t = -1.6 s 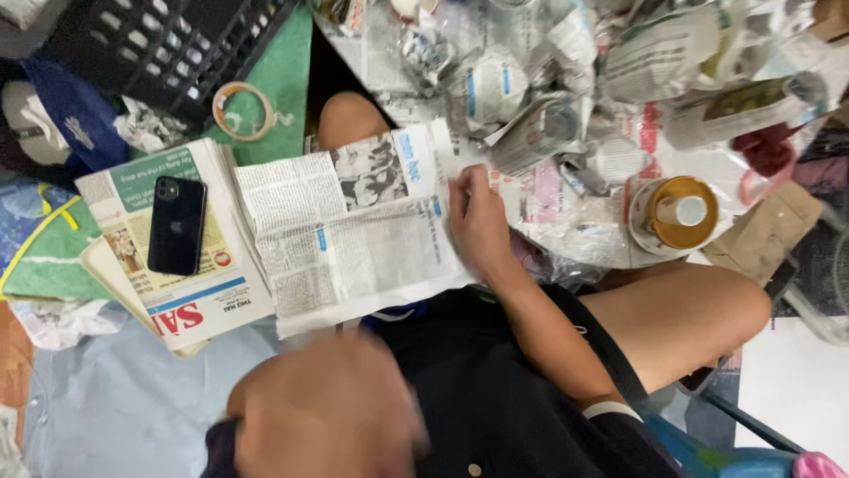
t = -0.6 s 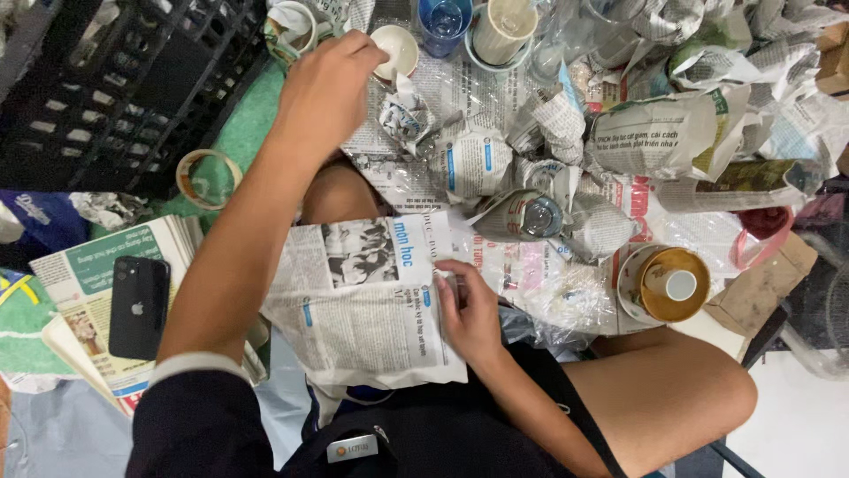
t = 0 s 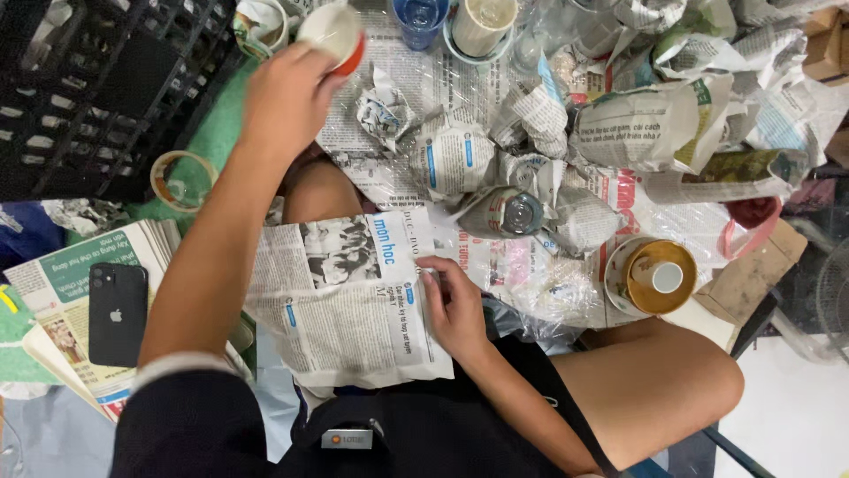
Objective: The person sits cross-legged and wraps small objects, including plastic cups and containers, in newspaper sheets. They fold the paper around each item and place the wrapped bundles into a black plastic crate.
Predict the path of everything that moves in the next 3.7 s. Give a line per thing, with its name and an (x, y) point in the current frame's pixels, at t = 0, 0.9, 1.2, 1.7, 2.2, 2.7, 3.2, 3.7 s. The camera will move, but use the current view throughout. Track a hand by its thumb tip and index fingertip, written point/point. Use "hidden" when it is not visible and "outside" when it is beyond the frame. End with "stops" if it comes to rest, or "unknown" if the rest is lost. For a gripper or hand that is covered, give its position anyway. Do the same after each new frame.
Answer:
newspaper sheet with photo and blue headings: (352, 300) (294, 322) (288, 328) (336, 334) (344, 336) (324, 334) (311, 324) (319, 314)
orange cup with white inside: (334, 37) (325, 335) (325, 320) hidden hidden hidden hidden hidden
left hand: (338, 87)/(328, 75) (333, 348)/(342, 340) (263, 321)/(240, 303) (321, 364)/(332, 348) (335, 355)/(340, 328) (308, 359)/(312, 351) (284, 336)/(292, 330) (320, 361)/(327, 332)
right hand: (426, 277)/(423, 264) (368, 364)/(351, 328) (341, 383)/(340, 313) (336, 384)/(361, 326) (385, 371)/(368, 368) (332, 330)/(335, 285) (333, 307)/(338, 282) (345, 318)/(336, 285)

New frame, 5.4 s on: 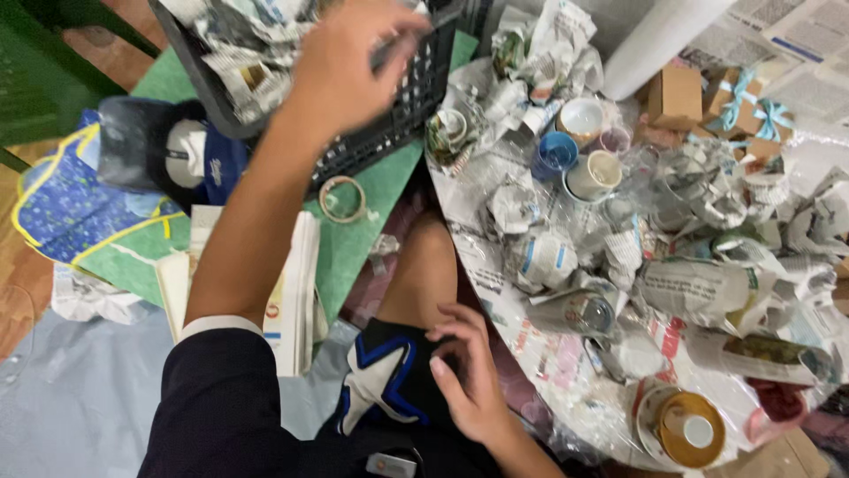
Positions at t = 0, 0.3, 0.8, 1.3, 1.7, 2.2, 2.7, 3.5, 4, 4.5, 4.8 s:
newspaper sheet with red masthead: hidden hidden hidden hidden (415, 240) (557, 434) (563, 439) (568, 437) (529, 402) (560, 438) (552, 442)
right hand: (436, 362)/(439, 327) (411, 358)/(415, 325) (388, 358)/(393, 326) (384, 359)/(390, 326) (448, 339)/(453, 308) (562, 421)/(597, 419) (548, 438)/(562, 422) (548, 461)/(550, 418) (553, 433)/(561, 441) (566, 452)/(580, 460) outside

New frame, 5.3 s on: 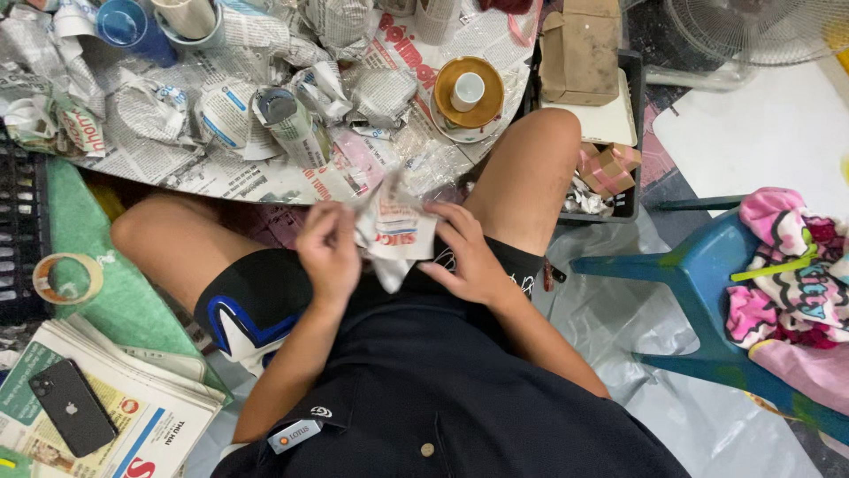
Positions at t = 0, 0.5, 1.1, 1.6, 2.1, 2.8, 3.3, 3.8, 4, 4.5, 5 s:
newspaper sheet with red masthead: (394, 232) (446, 257) (472, 280) (492, 270) (505, 282) (499, 271) (498, 287) (488, 253) (483, 247) (454, 256) (508, 254)
small white cup: (467, 92) (467, 92) (467, 92) (467, 92) (467, 92) (453, 103) (522, 185) (524, 239) (519, 237) (494, 256) hidden
left hand: (351, 212)/(355, 213) (335, 189)/(348, 187) (402, 186)/(401, 182) (441, 241)/(430, 246) (496, 282)/(523, 248) (498, 284)/(516, 234) (512, 233)/(512, 207) (536, 200)/(528, 189) (482, 183)/(472, 151) (419, 223)/(419, 219) (474, 296)/(505, 271)
right hand: (423, 269)/(426, 228) (537, 241)/(544, 233) (537, 278)/(542, 268) (557, 274)/(546, 269) (606, 191)/(609, 160) (463, 117)/(452, 82) (524, 214)/(530, 158) (517, 257)/(533, 218) (504, 259)/(519, 213) (485, 278)/(494, 231) (517, 275)/(551, 238)

